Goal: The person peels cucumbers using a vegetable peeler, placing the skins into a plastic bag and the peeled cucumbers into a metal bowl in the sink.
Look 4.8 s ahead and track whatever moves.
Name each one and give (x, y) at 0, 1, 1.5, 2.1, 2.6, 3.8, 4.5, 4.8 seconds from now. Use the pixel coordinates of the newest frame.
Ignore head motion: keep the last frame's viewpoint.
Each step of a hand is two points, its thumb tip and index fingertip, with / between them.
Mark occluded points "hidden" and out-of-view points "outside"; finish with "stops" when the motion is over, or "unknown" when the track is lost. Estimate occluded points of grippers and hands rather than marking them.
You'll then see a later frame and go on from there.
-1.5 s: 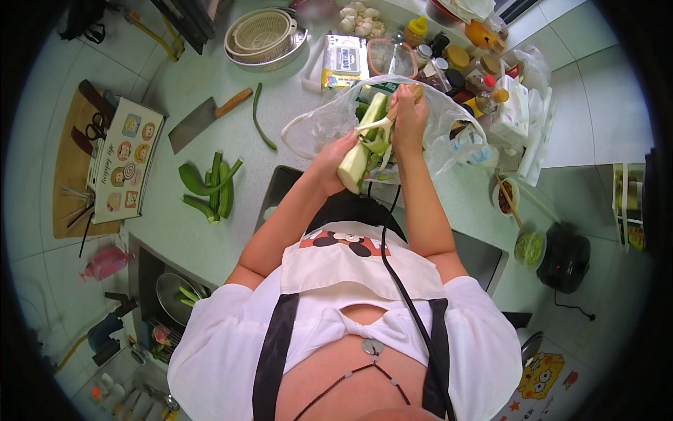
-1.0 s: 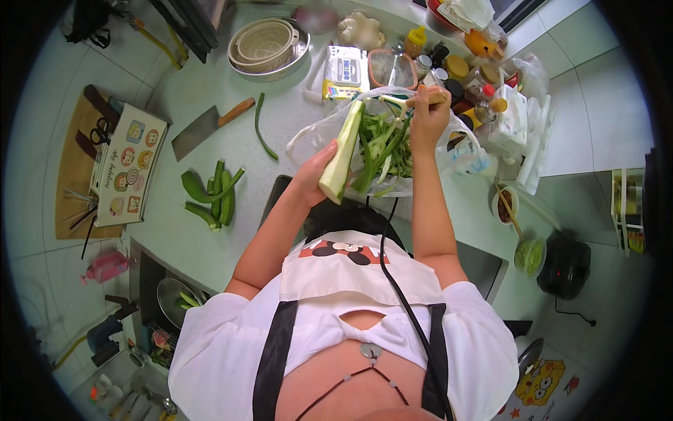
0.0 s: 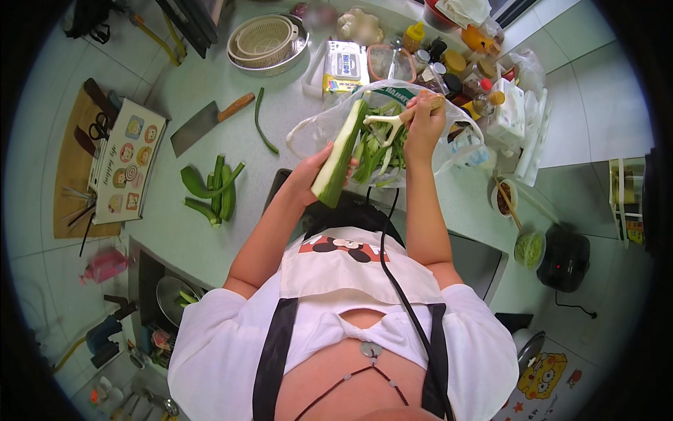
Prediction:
cream vegetable peeler with wooden handle: (400, 120) (406, 97) (377, 144) (403, 105) (396, 127) (406, 110) (407, 114) (406, 104)
thick, partly peeled cucumber: (342, 154) (343, 158) (355, 147) (351, 156) (354, 147) (350, 151) (352, 161) (353, 153)
left hand: (330, 143)/(350, 149) (333, 145)/(352, 155) (347, 133)/(363, 138) (346, 148)/(357, 151) (347, 138)/(361, 137) (343, 140)/(359, 147) (345, 148)/(361, 151) (349, 146)/(360, 148)
right hand: (423, 93)/(420, 99) (415, 83)/(417, 89) (397, 105)/(392, 113) (416, 86)/(416, 94) (415, 98)/(413, 106) (423, 91)/(424, 96) (422, 91)/(420, 99) (423, 87)/(424, 94)

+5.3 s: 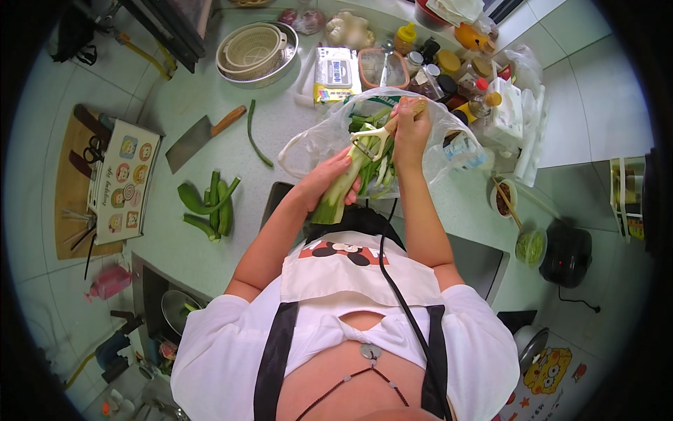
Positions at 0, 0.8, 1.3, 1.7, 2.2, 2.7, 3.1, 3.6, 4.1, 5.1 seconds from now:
cream vegetable peeler with wooden handle: (386, 131) (391, 135) (404, 125) (401, 136) (407, 135) (413, 138) (409, 163) (417, 156) (418, 142) (389, 134)
thick, partly peeled cucumber: (344, 179) (337, 187) (335, 185) (338, 179) (339, 172) (344, 153) (337, 132) (357, 156) (351, 163) (358, 172)
left hand: (352, 161)/(363, 154) (345, 168)/(355, 155) (346, 168)/(353, 154) (351, 162)/(357, 145) (352, 157)/(355, 138) (331, 133)/(339, 124) (311, 128)/(309, 118) (326, 136)/(361, 139) (350, 150)/(361, 148) (359, 156)/(371, 154)
right hand: (404, 101)/(402, 107) (411, 106)/(408, 110) (422, 100)/(420, 108) (389, 115)/(390, 114) (385, 128)/(386, 123) (393, 129)/(398, 122) (385, 141)/(382, 131) (395, 144)/(389, 127) (443, 107)/(431, 108) (417, 98)/(407, 106)

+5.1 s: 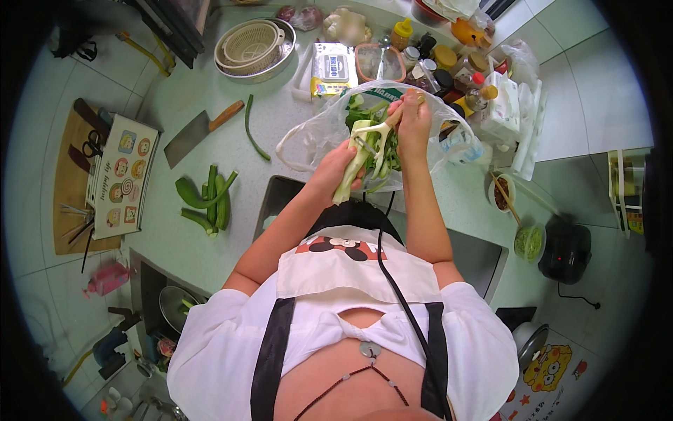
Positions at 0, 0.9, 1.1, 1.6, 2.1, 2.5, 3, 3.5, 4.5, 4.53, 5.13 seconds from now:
cream vegetable peeler with wooden handle: (386, 126) (389, 127) (391, 121) (399, 107) (388, 124) (385, 118) (404, 109) (390, 125) (386, 120) (386, 120) (406, 113)
thick, partly peeled cucumber: (354, 164) (354, 168) (350, 167) (338, 163) (346, 161) (348, 163) (343, 158) (352, 166) (354, 162) (354, 162) (349, 156)
left hand: (356, 147)/(368, 146) (357, 154)/(367, 148) (354, 155)/(365, 148) (339, 158)/(350, 151) (347, 144)/(357, 141) (348, 144)/(359, 145) (339, 137)/(356, 146) (350, 144)/(367, 155) (359, 152)/(364, 139) (360, 153)/(365, 141) (340, 141)/(358, 147)
right hand: (413, 90)/(403, 98) (412, 91)/(405, 100) (413, 87)/(405, 95) (414, 82)/(411, 88) (417, 92)/(407, 97) (408, 85)/(401, 94) (431, 88)/(424, 91) (414, 92)/(406, 99) (411, 85)/(406, 91) (413, 85)/(407, 91) (431, 91)/(430, 94)

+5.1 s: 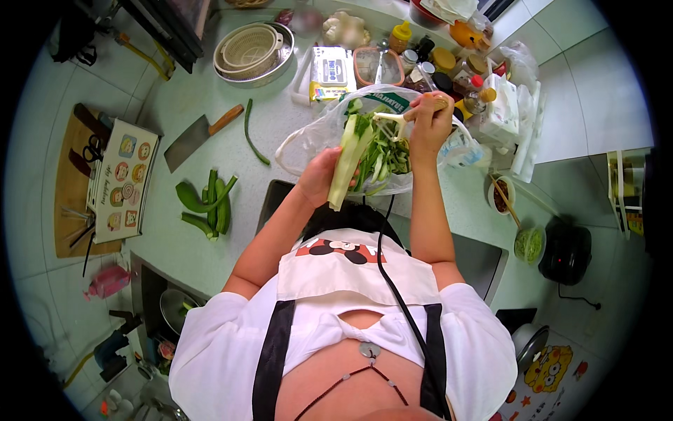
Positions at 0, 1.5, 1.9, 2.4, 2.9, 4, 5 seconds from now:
cream vegetable peeler with wooden handle: (405, 117) (408, 121) (404, 122) (394, 125) (302, 149) (211, 229) (345, 154)
thick, partly peeled cucumber: (348, 160) (343, 168) (346, 166) (328, 175) (220, 224) (192, 323) (192, 323)
slender green cucumber: (198, 222) (198, 222) (198, 222) (198, 222) (198, 222) (198, 222) (219, 164)
left hand: (339, 145)/(357, 151) (343, 159)/(353, 154) (341, 157)/(351, 164) (313, 170)/(326, 161) (216, 235)/(204, 228) (198, 266)/(191, 264) (209, 201)/(206, 181)
right hand: (430, 95)/(429, 97) (427, 93)/(425, 98) (422, 94)/(420, 99) (405, 102)/(407, 104) (305, 114)/(306, 123) (196, 204)/(201, 206) (380, 121)/(371, 125)

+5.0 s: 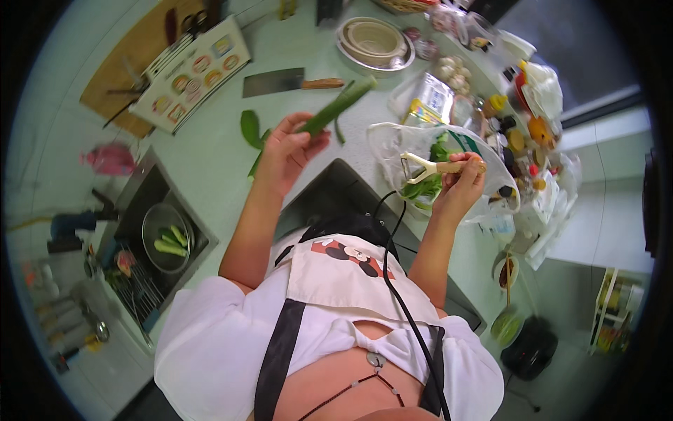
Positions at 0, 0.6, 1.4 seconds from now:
cream vegetable peeler with wooden handle: (436, 167) (473, 197) (462, 178)
slender green cucumber: (332, 111) (437, 163) (422, 139)
left hand: (303, 135)/(308, 117) (404, 166)/(412, 159) (407, 154)/(407, 143)
right hand: (477, 157)/(467, 156) (492, 183)/(490, 179) (463, 159)/(466, 166)

